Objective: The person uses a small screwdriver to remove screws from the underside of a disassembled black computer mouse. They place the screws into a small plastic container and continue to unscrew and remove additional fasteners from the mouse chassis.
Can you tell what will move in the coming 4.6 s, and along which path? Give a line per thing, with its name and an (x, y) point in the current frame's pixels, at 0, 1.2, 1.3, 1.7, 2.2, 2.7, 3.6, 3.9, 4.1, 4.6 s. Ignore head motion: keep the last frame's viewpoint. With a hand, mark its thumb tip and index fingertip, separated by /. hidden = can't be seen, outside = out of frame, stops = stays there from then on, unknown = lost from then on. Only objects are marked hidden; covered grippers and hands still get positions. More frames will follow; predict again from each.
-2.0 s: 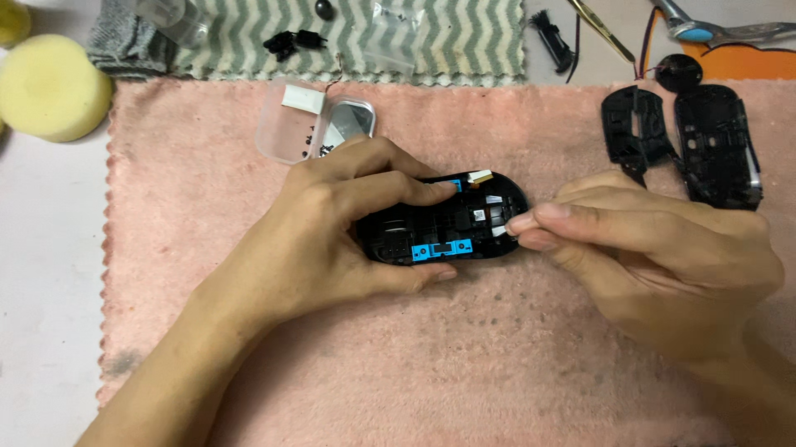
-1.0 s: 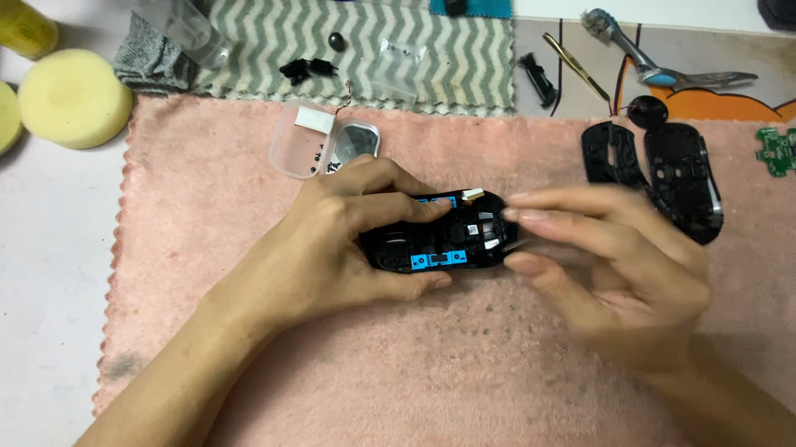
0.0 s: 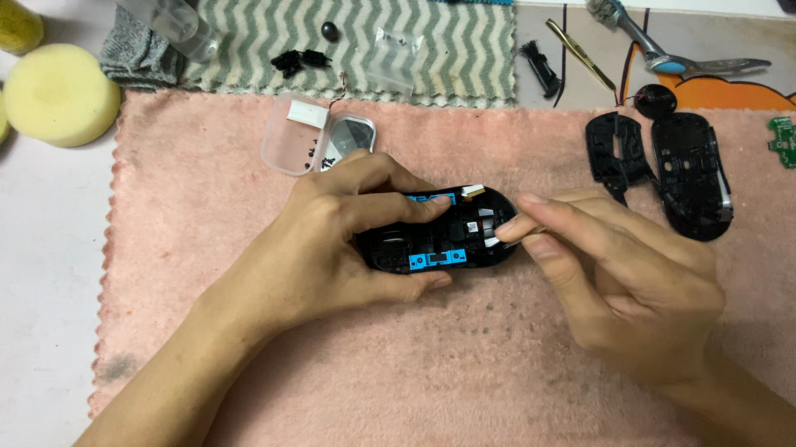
small silver screwdriver: (532, 233) (532, 235) (531, 234) (522, 238) (550, 221) (563, 218) (576, 221) (579, 212) (578, 217) (556, 224)
left hand: (441, 291)/(450, 211) (442, 291)/(448, 211) (441, 289)/(450, 212) (442, 290)/(451, 214) (440, 287)/(450, 213) (473, 289)/(472, 243) (327, 168)/(325, 157) (310, 162)/(324, 153) (338, 158)/(350, 145) (366, 182)/(410, 186)
right hand: (526, 237)/(528, 208) (508, 250)/(546, 220) (511, 242)/(546, 221) (517, 234)/(539, 215) (557, 227)/(558, 184) (582, 223)/(590, 201) (594, 200)/(629, 187) (599, 191)/(617, 167) (600, 196)/(617, 175) (568, 222)/(594, 196)

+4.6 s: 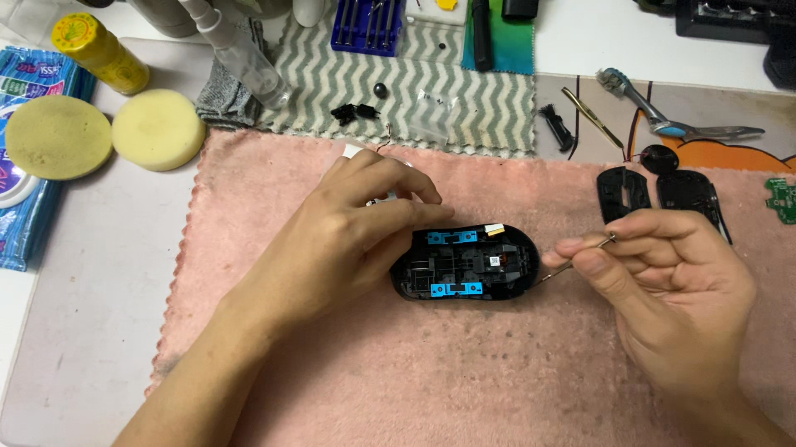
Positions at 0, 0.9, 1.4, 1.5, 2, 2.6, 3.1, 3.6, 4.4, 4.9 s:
small silver screwdriver: (573, 262) (527, 312) (527, 321) (527, 324) (530, 319) (529, 317) (532, 322) (522, 321) (520, 328) (524, 332)
left hand: (414, 215)/(451, 221) (516, 324)/(531, 309) (518, 339)/(531, 316) (520, 342)/(531, 320) (514, 325)/(521, 306) (509, 317)/(522, 294) (507, 313)/(516, 299) (513, 338)/(516, 315) (508, 344)/(520, 316) (508, 347)/(526, 326)
right hand: (584, 261)/(606, 239) (529, 333)/(567, 270) (534, 354)/(579, 294) (533, 354)/(583, 294) (526, 360)/(569, 302) (533, 344)/(564, 330) (533, 346)/(559, 331) (542, 344)/(569, 317) (549, 345)/(557, 316) (527, 346)/(529, 328)

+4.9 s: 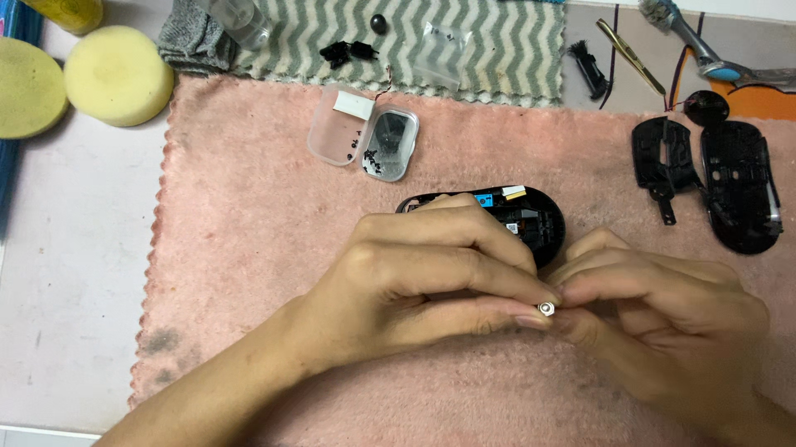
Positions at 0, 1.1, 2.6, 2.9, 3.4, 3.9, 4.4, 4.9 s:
black computer mouse chassis: (481, 231) (483, 232) (471, 240) (474, 241) (481, 227) (491, 227) (497, 235) (493, 236)
small silver screwdriver: (547, 309) (621, 216) (630, 229) (613, 226) (600, 199) (596, 178) (594, 187) (592, 186)
left hand: (532, 331)/(555, 306) (462, 293)/(482, 196) (442, 148)/(538, 207) (443, 153)/(539, 222) (444, 163)/(524, 204) (481, 192)/(507, 204) (482, 189)/(535, 206) (489, 196)/(522, 201)
right hand: (547, 323)/(550, 303) (619, 222)/(644, 200) (620, 244)/(646, 229) (599, 238)/(624, 223) (594, 218)/(604, 200) (584, 199)/(577, 197) (582, 197)/(566, 213) (582, 202)/(565, 194)

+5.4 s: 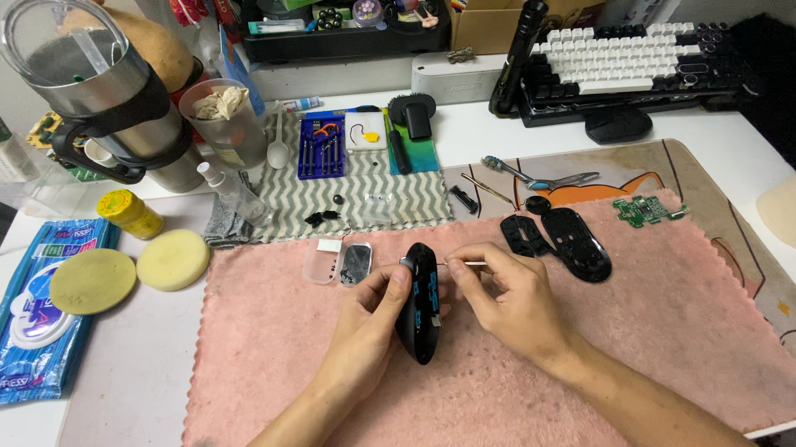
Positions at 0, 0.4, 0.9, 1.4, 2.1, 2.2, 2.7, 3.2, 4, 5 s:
black computer mouse chassis: (419, 304) (421, 306) (421, 305) (419, 304) (416, 301) (415, 302) (451, 379) (451, 397) (446, 398) (453, 395)
small silver screwdriver: (461, 263) (450, 266) (463, 265) (462, 266) (462, 264) (463, 263) (433, 243) (373, 259) (380, 278) (370, 277)
left hand: (405, 278)/(433, 276) (410, 281)/(431, 283) (410, 281)/(430, 285) (405, 279)/(433, 279) (396, 271)/(429, 277) (395, 269)/(428, 276) (461, 316)/(491, 378) (474, 345)/(489, 397) (465, 347)/(491, 391) (478, 342)/(491, 399)
right hand: (454, 272)/(452, 270) (454, 268)/(464, 283) (451, 277)/(453, 277) (451, 278)/(447, 270) (455, 275)/(455, 266) (456, 275)/(455, 266) (425, 257)/(424, 247) (364, 271)/(362, 267) (373, 287)/(371, 282) (370, 298)/(351, 274)

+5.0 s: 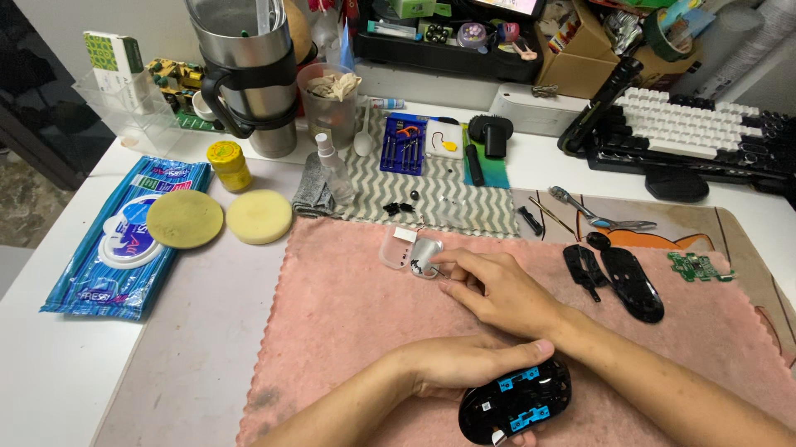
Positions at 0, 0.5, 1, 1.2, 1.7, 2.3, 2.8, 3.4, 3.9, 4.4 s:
black computer mouse chassis: (515, 400) (515, 399) (514, 399) (514, 396) (492, 326) (485, 332) (488, 338) stops
small silver screwdriver: (448, 273) hidden hidden hidden hidden (567, 266) (553, 287) (539, 287) (539, 297) (536, 294)
left hand: (553, 352)/(550, 411) (549, 352)/(545, 416) (550, 351)/(545, 406) (548, 349)/(548, 399) (492, 279)/(533, 321) (488, 290)/(522, 322) (497, 295)/(527, 324) (493, 296)/(525, 322) (482, 273)/(529, 322) (486, 274)/(531, 326)
right hand: (445, 292)/(430, 267) (447, 294)/(429, 276) (455, 297)/(429, 279) (463, 290)/(427, 260) (538, 248)/(538, 241) (563, 285)/(567, 262) (535, 296)/(550, 279) (520, 294)/(533, 285) (518, 304)/(527, 293) (526, 298)/(521, 280)

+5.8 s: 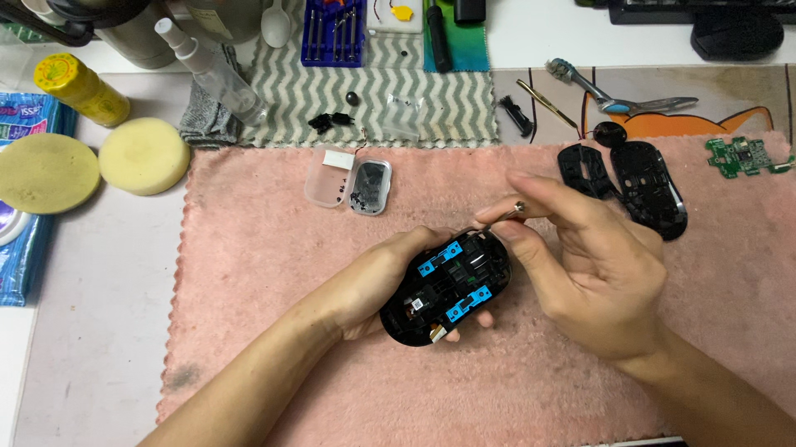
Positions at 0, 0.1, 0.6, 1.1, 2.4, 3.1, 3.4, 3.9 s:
black computer mouse chassis: (445, 287) (446, 286) (445, 287) (445, 286) (463, 332) (456, 317) (445, 272) (465, 255)
small silver screwdriver: (500, 220) (505, 216) (485, 225) (482, 228) (378, 166) (375, 155) (485, 120) (568, 175)
left hand: (452, 242)/(493, 263) (452, 238)/(493, 267) (452, 240)/(496, 267) (451, 238)/(492, 270) (484, 294)/(503, 341) (474, 281)/(502, 322) (444, 230)/(497, 262) (483, 310)/(479, 211)
right hand: (498, 231)/(514, 185) (504, 229)/(522, 182) (485, 230)/(493, 207) (473, 238)/(490, 221) (381, 156)/(398, 158) (378, 140)/(388, 149) (496, 117)/(494, 110) (575, 176)/(575, 168)

